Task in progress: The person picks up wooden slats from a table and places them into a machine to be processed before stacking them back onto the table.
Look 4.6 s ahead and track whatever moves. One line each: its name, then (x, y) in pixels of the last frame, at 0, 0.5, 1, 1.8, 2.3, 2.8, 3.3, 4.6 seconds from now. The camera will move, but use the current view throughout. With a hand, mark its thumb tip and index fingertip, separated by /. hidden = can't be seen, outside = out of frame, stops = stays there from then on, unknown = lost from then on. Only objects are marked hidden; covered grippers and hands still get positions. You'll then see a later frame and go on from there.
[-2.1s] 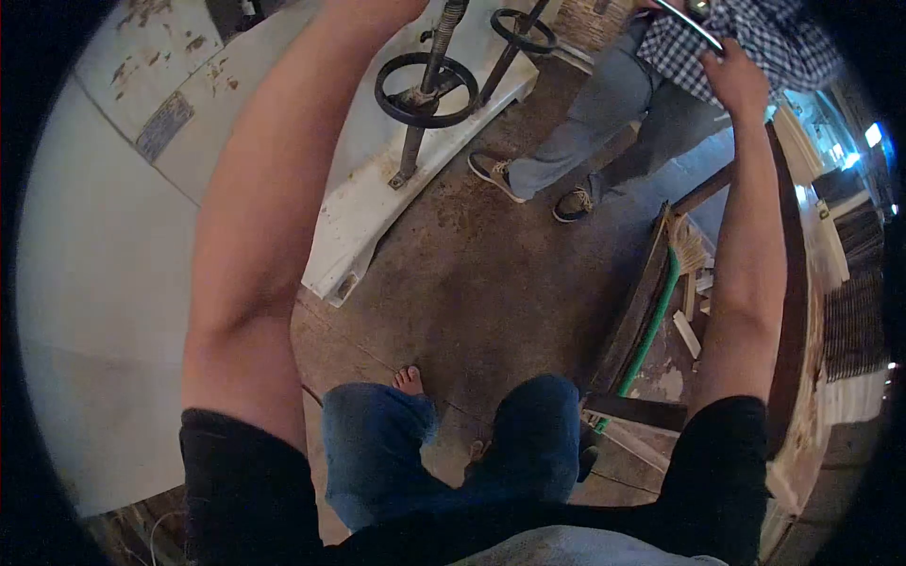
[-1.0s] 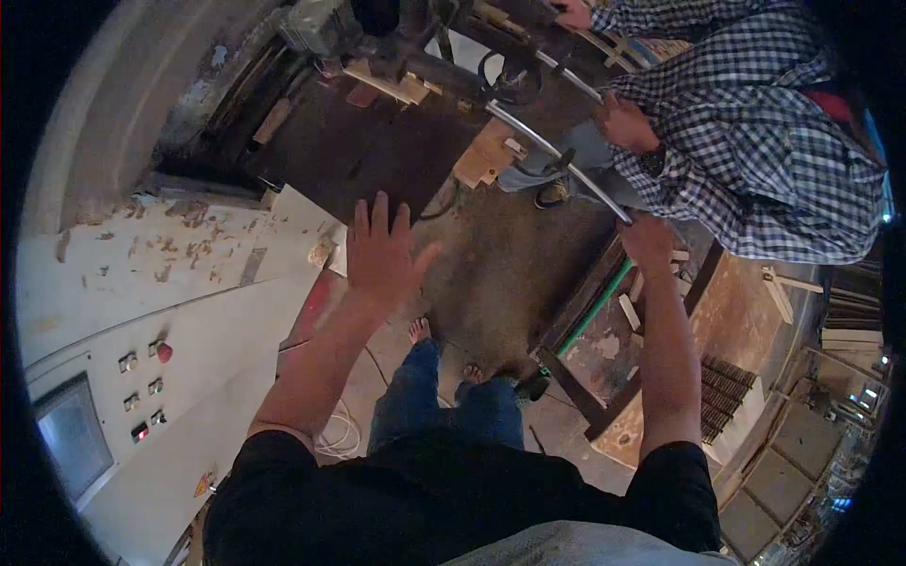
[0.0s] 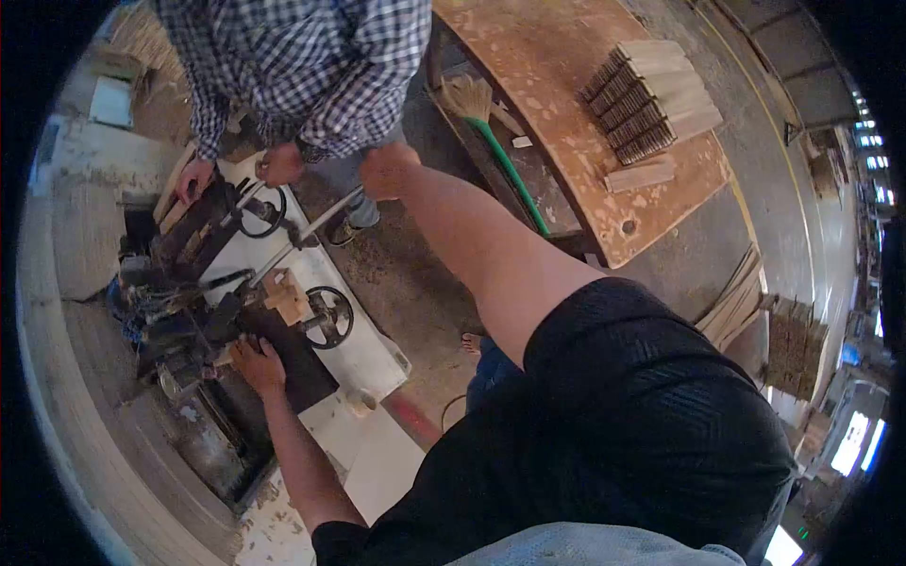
light wooden slat: (226, 355) (241, 356) (242, 367) (231, 367) stops
left hand: (259, 339)/(241, 335) (275, 352)/(265, 360) (307, 373)/(296, 376) (264, 344)/(245, 354) (262, 345)/(245, 360) (266, 345)/(249, 352) (263, 345)/(246, 350) (261, 353)/(247, 362)
right hand: (377, 185)/(382, 179) (372, 183)/(383, 177) (369, 190)/(383, 171) (376, 177)/(382, 156) (382, 181)/(387, 161) (384, 184)/(391, 166) (379, 180)/(381, 162) (377, 179)/(380, 156)

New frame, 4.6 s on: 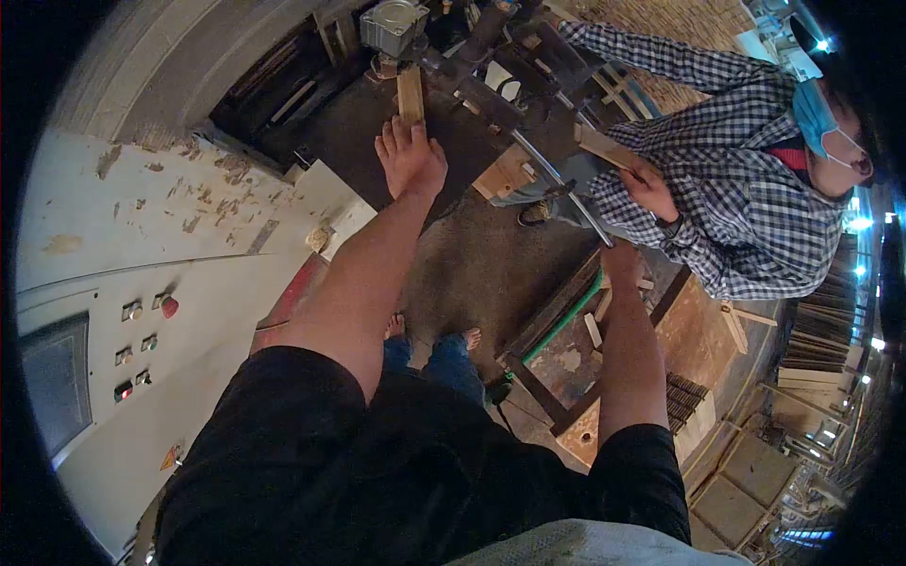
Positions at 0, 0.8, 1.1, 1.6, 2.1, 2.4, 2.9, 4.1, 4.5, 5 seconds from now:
light wooden slat: (411, 103) (410, 103) (410, 104) (411, 103) (411, 103) (411, 105) (401, 228) (609, 433) (623, 436) (612, 435)
left hand: (430, 140)/(412, 120) (430, 140)/(414, 123) (430, 140)/(413, 122) (430, 141)/(417, 122) (430, 141)/(416, 123) (429, 144)/(416, 121) (387, 275)/(384, 246) (548, 378)/(551, 368) (567, 366)/(568, 354) (602, 416)/(621, 398)
right hand: (603, 245)/(616, 242) (605, 243)/(616, 242) (604, 243)/(616, 243) (606, 245)/(621, 246) (605, 244)/(621, 243) (606, 245)/(617, 244) (609, 245)/(622, 243) (603, 427)/(599, 421) (622, 444)/(615, 449) (610, 440)/(622, 439)

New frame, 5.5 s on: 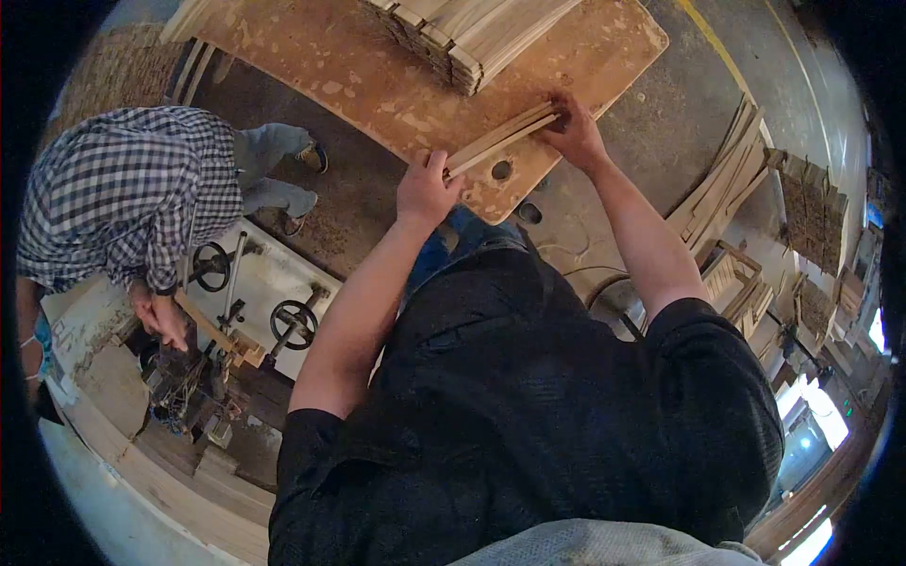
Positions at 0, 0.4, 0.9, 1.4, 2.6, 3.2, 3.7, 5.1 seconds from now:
light wooden slat: (503, 144) (498, 147) (491, 142) (494, 143) (533, 101) (525, 64) (502, 76) (418, 198)
small bunch of wooden slats: (498, 134) (496, 138) (492, 136) (493, 135) (532, 106) (523, 74) (513, 81) (428, 206)
light wooden slat: (205, 323) (205, 323) (205, 323) (205, 323) (205, 323) (205, 323) (205, 323) (230, 347)
left hand: (461, 180)/(445, 157) (455, 180)/(437, 155) (456, 178)/(438, 156) (446, 186)/(431, 151) (492, 147)/(487, 157) (370, 262)/(363, 258) (375, 301)/(366, 298) (260, 359)/(248, 355)
right hand: (537, 133)/(550, 94) (538, 134)/(549, 90) (543, 129)/(542, 103) (557, 129)/(557, 92) (539, 95)/(533, 91) (534, 71)/(530, 79) (518, 79)/(514, 81) (296, 276)/(292, 256)

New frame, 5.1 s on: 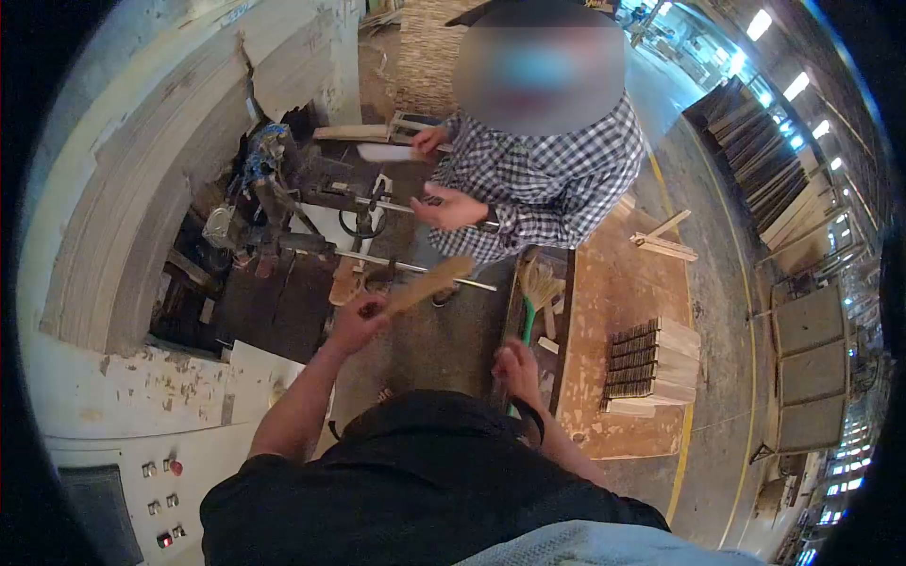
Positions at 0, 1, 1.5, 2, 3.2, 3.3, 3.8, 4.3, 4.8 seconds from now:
light wooden slat: (423, 287) (275, 324) (284, 328) (290, 318) (277, 304) (275, 304) (273, 301) (256, 297) (248, 260)
left hand: (385, 314)/(382, 298) (295, 322)/(291, 322) (312, 331)/(311, 333) (308, 316)/(309, 321) (297, 309)/(295, 312) (294, 309)/(291, 309) (293, 311)/(287, 305) (278, 301)/(276, 302) (266, 256)/(262, 263)
right hand: (507, 349)/(507, 339) (412, 148)/(407, 124) unknown

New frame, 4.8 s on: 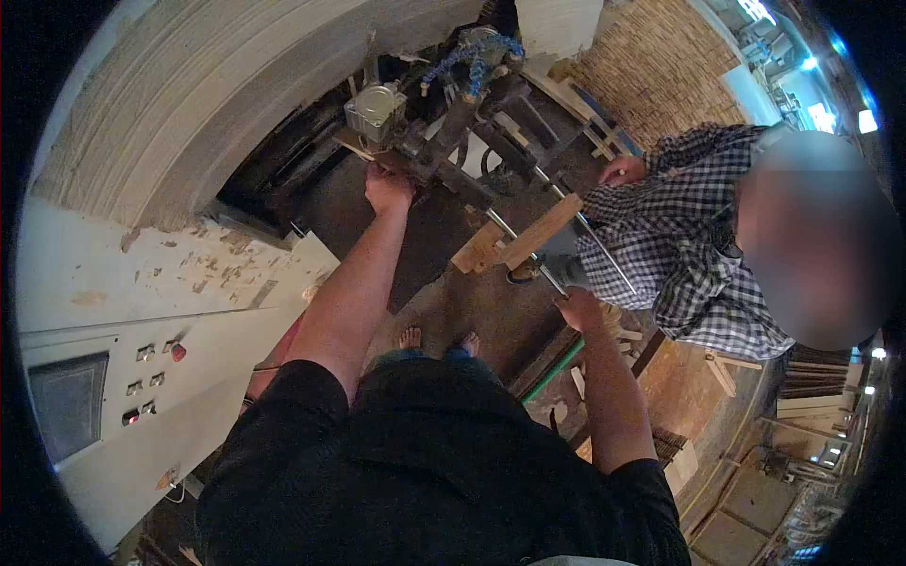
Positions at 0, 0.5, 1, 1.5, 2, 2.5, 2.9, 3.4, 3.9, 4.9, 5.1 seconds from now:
light wooden slat: (375, 156) (400, 163) stops
left hand: (401, 165)/(390, 167) (424, 177)/(409, 164) (423, 183)/(411, 171) (417, 181)/(408, 172) (416, 183)/(410, 177) (416, 178)/(410, 168) (418, 179)/(413, 172) (417, 182)/(416, 180) stops

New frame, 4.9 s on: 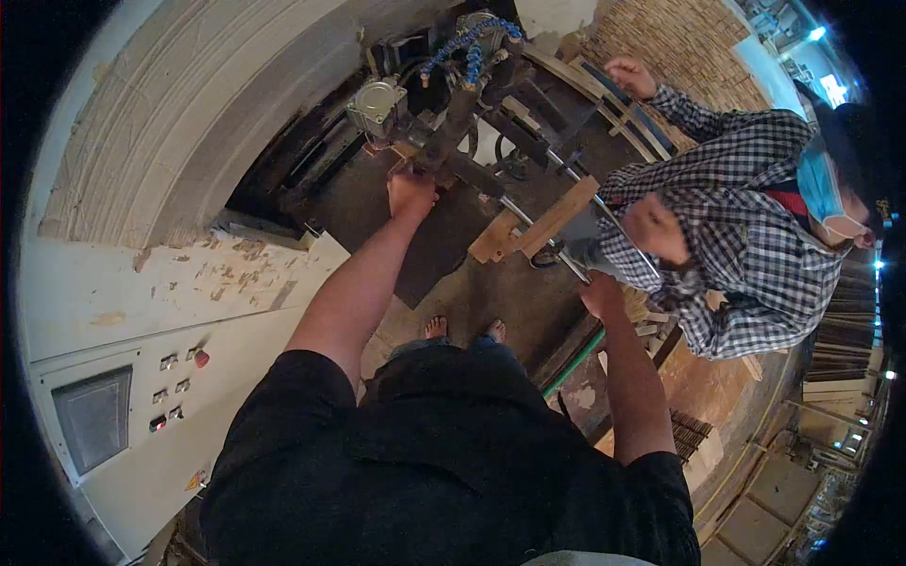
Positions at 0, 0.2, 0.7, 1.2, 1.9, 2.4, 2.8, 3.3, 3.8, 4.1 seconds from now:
light wooden slat: (411, 153) (410, 152) (412, 160) (425, 167) stops
left hand: (429, 171)/(425, 173) (430, 174)/(425, 173) (427, 171)/(427, 170) (437, 222)/(435, 210) outside outside unknown
right hand: (578, 283)/(589, 283) (577, 284)/(585, 281) (578, 290)/(586, 286) (580, 283)/(590, 282) (580, 286)/(589, 285) (586, 292)/(596, 289) (559, 282)/(562, 274) (568, 311)/(554, 297) (577, 235)/(569, 248) (569, 243)/(561, 253)

